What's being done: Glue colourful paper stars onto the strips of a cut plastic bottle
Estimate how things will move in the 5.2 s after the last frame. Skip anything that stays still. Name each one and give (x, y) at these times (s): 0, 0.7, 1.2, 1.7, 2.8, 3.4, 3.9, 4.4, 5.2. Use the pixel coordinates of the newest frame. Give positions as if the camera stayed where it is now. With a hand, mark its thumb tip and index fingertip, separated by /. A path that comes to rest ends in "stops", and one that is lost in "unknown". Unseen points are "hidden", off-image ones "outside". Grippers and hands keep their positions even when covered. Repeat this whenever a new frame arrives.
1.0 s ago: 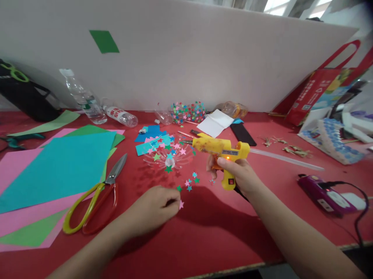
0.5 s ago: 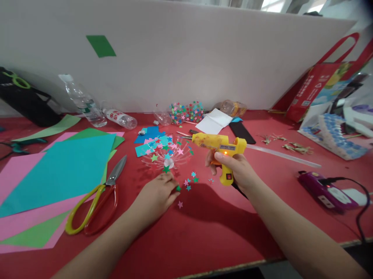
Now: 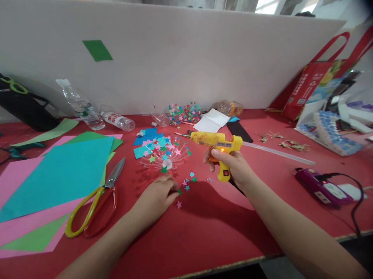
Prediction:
yellow hot glue gun: (217, 143) (215, 148) (214, 147) (216, 146) (207, 164) (198, 192) (189, 183) (192, 155) (197, 168)
small green paper star: (194, 180) (194, 180) (194, 180) hidden (194, 177) hidden hidden (164, 173) (151, 161)
left hand: (176, 191)/(176, 193) (178, 189)/(180, 193) (181, 188)/(185, 189) (192, 182)/(194, 185) (186, 180)/(189, 185) (189, 185)/(182, 197) (182, 180)/(180, 192) (166, 175)/(166, 183) (153, 166)/(152, 170)
right hand: (211, 151)/(208, 158) (204, 162)/(205, 160) (204, 162)/(205, 160) (205, 160)/(206, 159) (196, 175)/(201, 173) (190, 189)/(190, 188) (180, 185)/(182, 185) (175, 172)/(179, 168) (188, 178)/(187, 185)

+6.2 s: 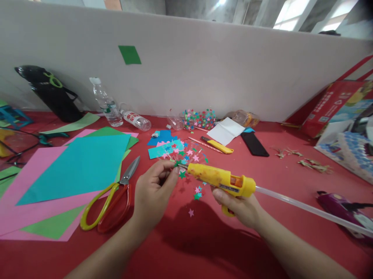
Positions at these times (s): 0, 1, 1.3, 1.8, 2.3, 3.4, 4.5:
yellow hot glue gun: (222, 180) (222, 181) (223, 182) (233, 149) (220, 163) (218, 159) (218, 159)
small green paper star: (177, 164) (177, 163) (178, 163) (207, 189) (203, 188) hidden (196, 177)
left hand: (176, 169)/(177, 172) (176, 169)/(177, 172) (176, 172)/(179, 171) (204, 191)/(202, 197) (201, 188)/(200, 196) (193, 187)/(194, 169) (188, 185)/(192, 173)

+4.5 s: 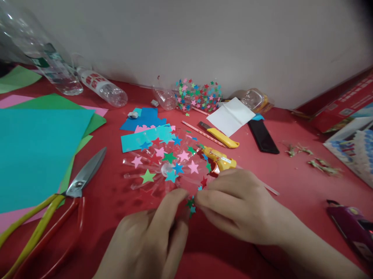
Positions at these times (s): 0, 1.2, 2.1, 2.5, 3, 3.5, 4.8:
small green paper star: (191, 201) (189, 200) hidden hidden hidden (183, 197) (183, 189)
left hand: (176, 216)/(184, 192) (180, 215)/(191, 193) (185, 212)/(191, 198) (187, 214)/(193, 203) (185, 215)/(193, 202) (182, 202)/(181, 199) (172, 203)/(177, 179)
right hand: (204, 199)/(202, 208) (201, 198)/(192, 200) (196, 195)/(192, 196) (196, 192)/(192, 196) (200, 196)/(192, 199) (200, 199)/(194, 195) (202, 191)/(194, 191)

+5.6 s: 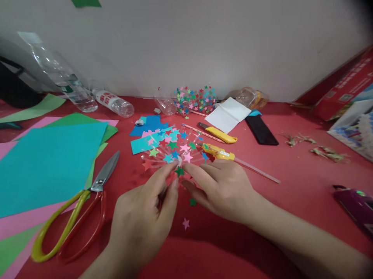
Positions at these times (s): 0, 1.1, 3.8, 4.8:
cut plastic bottle with star-covered strips: (176, 153) (177, 157) (176, 158) (176, 161)
small green paper star: (180, 171) hidden (185, 177) (193, 160)
left hand: (174, 181)/(176, 163) (177, 182)/(180, 178) (167, 161)/(167, 157) (183, 177)/(177, 171)
right hand: (191, 175)/(190, 173) (193, 181)/(185, 176) (203, 146)/(196, 145) (204, 168)/(198, 160)

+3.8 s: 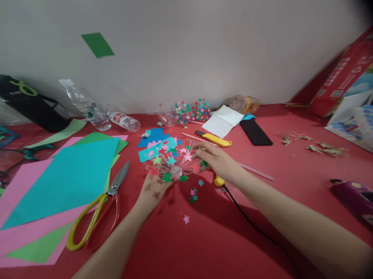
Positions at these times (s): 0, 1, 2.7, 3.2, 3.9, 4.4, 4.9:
cut plastic bottle with star-covered strips: (175, 163) (174, 164) hidden (167, 165) (176, 167) (168, 167) (167, 169)
small green paper star: (184, 178) (187, 163) hidden (187, 182) (201, 163) hidden hidden
left hand: (169, 166)/(169, 163) (181, 178)/(177, 173) unknown
right hand: (196, 150)/(191, 150) (192, 167)/(186, 161) (206, 157)/(202, 161) (187, 157)/(189, 142) (194, 153)/(188, 142) (185, 147)/(179, 142) (205, 164)/(203, 163)

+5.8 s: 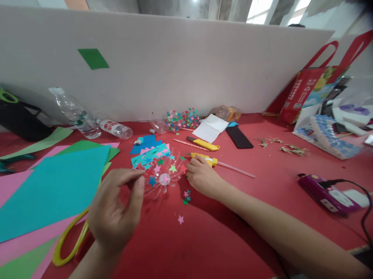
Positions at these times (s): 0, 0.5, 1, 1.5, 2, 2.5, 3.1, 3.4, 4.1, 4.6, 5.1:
yellow hot glue gun: (206, 160) (206, 160) (206, 160) (206, 160) (206, 160) (206, 160) (206, 160) (206, 160) (210, 163) (212, 152) (224, 165)
small green paper star: (186, 201) (186, 201) (186, 201) (186, 201) (186, 201) (186, 201) (186, 201) (186, 201) (184, 207) (174, 205) (162, 176)
left hand: (143, 180)/(145, 176) (164, 195)/(172, 193) (131, 196)/(126, 177) (141, 162)/(132, 154) (147, 164)/(140, 156) (119, 167)/(117, 163) (142, 198)/(140, 188) (186, 234)/(189, 229) (192, 217)/(189, 231) (182, 216)/(177, 229) (170, 187)/(169, 200)
right hand: (186, 175)/(190, 180) (195, 166)/(193, 168) (177, 142)/(170, 146) (183, 166)/(181, 162) (193, 170)/(189, 164) (190, 179)/(192, 181) (196, 180)/(196, 181) (203, 176)/(203, 179) (214, 165)/(221, 171) (213, 157)/(215, 163) (225, 190)/(217, 188)

